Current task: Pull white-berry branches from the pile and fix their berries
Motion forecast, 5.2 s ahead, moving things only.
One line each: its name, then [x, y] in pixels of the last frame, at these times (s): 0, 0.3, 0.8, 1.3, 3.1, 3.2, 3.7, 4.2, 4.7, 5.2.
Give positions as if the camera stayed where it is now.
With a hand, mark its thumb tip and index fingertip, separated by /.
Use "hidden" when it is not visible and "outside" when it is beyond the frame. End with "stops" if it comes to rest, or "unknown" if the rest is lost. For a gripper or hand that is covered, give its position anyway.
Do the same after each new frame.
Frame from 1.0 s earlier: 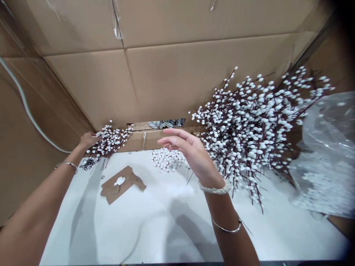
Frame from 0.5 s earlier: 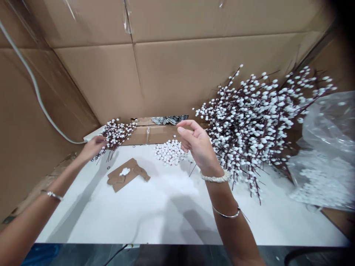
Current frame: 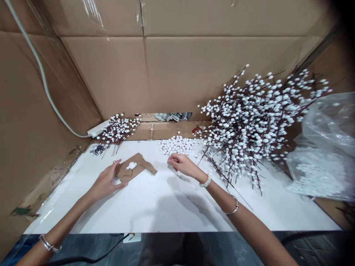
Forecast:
brown branch with white berries: hidden hidden hidden hidden hidden hidden [276, 79] [300, 44] [209, 99] [156, 136]
cardboard square with white glue: [130, 168] [135, 165] [133, 162] stops
left hand: [127, 181]/[120, 160] [132, 176]/[128, 157] [156, 160]/[154, 146] [159, 163]/[163, 154] [157, 165]/[164, 163] [158, 166]/[164, 163] [158, 166]/[164, 166] [159, 167]/[164, 167] [147, 158]/[148, 149] [142, 154]/[145, 152]
right hand: [169, 161]/[169, 166] [176, 165]/[173, 166] [203, 152]/[202, 154] [248, 112]/[244, 114] unknown

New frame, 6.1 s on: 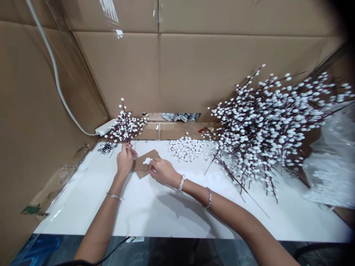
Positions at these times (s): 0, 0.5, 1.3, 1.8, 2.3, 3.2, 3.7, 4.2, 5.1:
brown branch with white berries: [125, 123] [131, 123] [133, 126] [139, 128] [140, 128] [130, 123] [150, 74] [165, 74] [166, 73]
narrow cardboard strip: [163, 166] [162, 165] [162, 157] [154, 155] [154, 156] [158, 147] [184, 105] stops
left hand: [131, 145]/[133, 147] [131, 145]/[133, 147] [134, 148]/[136, 149] [135, 149]/[137, 150] [135, 149]/[138, 150] [133, 144]/[134, 146] [157, 106]/[158, 112] [167, 108]/[168, 115] [167, 108]/[168, 114]
right hand: [152, 169]/[151, 170] [165, 164]/[166, 166] [165, 158]/[166, 163] [158, 154]/[154, 156] [157, 155]/[154, 157] [159, 146]/[161, 150] [187, 110]/[183, 111] stops

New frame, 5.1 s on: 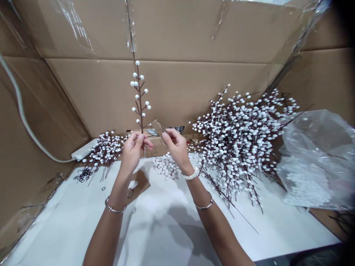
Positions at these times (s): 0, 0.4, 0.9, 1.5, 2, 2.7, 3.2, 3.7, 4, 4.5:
brown branch with white berries: [140, 100] [152, 107] [165, 113] [162, 110] [167, 116] [170, 117] [168, 132] [168, 144] [165, 143] [131, 124]
narrow cardboard strip: [161, 127] [179, 120] [181, 119] [181, 118] [194, 116] [193, 116] [208, 117] [199, 120] [195, 120] [214, 115]
left hand: [145, 133]/[147, 138] [147, 136]/[148, 140] [152, 139]/[154, 143] [150, 138]/[152, 142] [150, 140]/[152, 145] [151, 141]/[153, 147] [146, 147]/[143, 156] [144, 152]/[140, 161] [141, 150]/[137, 159] [116, 141]/[117, 144]
right hand: [164, 133]/[161, 134] [178, 127]/[176, 127] [181, 126]/[178, 126] [182, 126]/[179, 125] [194, 124]/[190, 122] [193, 124]/[189, 123] [207, 122]/[204, 125] [197, 121]/[199, 128] [194, 123]/[199, 129] [215, 119]/[215, 126]

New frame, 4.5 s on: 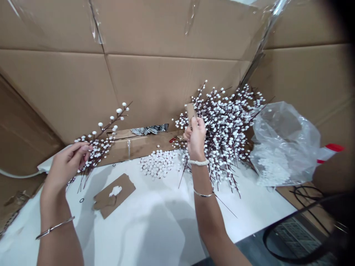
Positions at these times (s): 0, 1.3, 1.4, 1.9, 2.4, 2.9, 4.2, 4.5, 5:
brown branch with white berries: [107, 127] [133, 133] [133, 133] [133, 132] [121, 128] [114, 124] [134, 109] [150, 110] [178, 102]
narrow cardboard strip: [191, 113] [170, 119] [170, 119] [170, 119] [165, 124] [128, 184] [136, 190] stops
left hand: [89, 148]/[92, 150] [110, 150]/[110, 155] [110, 150]/[111, 155] [110, 150]/[110, 155] [102, 148]/[104, 152] [96, 147]/[101, 149] [126, 145]/[129, 150] [148, 150]/[148, 156] [154, 163]/[155, 165]
right hand: [192, 117]/[193, 123] [171, 123]/[168, 125] [171, 123]/[168, 125] [171, 123]/[168, 125] [168, 127]/[168, 132] [132, 183]/[136, 184] [137, 158]/[132, 155] [149, 144]/[142, 148] [172, 132]/[172, 133]

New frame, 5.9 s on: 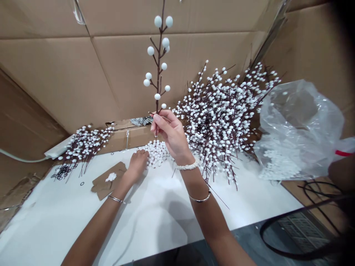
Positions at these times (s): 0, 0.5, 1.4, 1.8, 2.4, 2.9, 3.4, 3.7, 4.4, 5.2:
brown branch with white berries: [159, 69] [149, 76] [147, 91] [167, 86] [157, 88] [144, 95] [142, 97] [130, 105] [128, 104] [127, 106]
left hand: [145, 159]/[147, 158] [146, 158]/[148, 158] [141, 142]/[141, 142] [168, 198]/[167, 191] [140, 137]/[136, 135] [135, 133]/[135, 133] [130, 135]/[131, 132] [118, 126]/[121, 129] [119, 128]/[123, 132] [121, 130]/[122, 134]
right hand: [154, 116]/[153, 116] [148, 119]/[149, 120] [145, 123]/[147, 125] [161, 115]/[163, 117] [154, 117]/[155, 119] [141, 124]/[145, 126] [141, 126]/[144, 128] [132, 131]/[137, 135] [129, 135]/[133, 138] [128, 138]/[132, 141]

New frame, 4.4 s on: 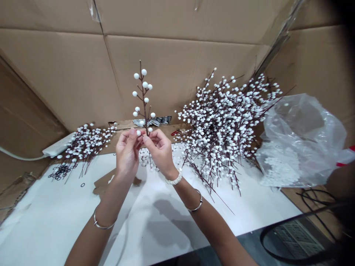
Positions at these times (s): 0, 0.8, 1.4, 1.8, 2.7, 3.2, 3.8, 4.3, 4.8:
brown branch with white berries: [144, 105] [143, 107] [144, 105] [149, 107] [140, 103] [158, 105] [170, 118] [183, 106] [179, 107]
white foam berry: [139, 133] [140, 133] [141, 134] [138, 132] [140, 133] [146, 125] hidden hidden hidden
left hand: [134, 129]/[135, 133] [137, 131]/[135, 135] [140, 132]/[136, 135] [136, 129]/[134, 134] [138, 131]/[134, 134] [140, 131]/[149, 136] [163, 147]/[165, 149] [153, 157]/[154, 162] [152, 160]/[154, 160]
right hand: [144, 137]/[146, 140] [142, 140]/[145, 143] [143, 138]/[147, 142] [143, 139]/[143, 141] [145, 136]/[145, 140] [151, 129]/[149, 131] [165, 122]/[168, 121] [177, 117]/[178, 118] [175, 118]/[175, 118]

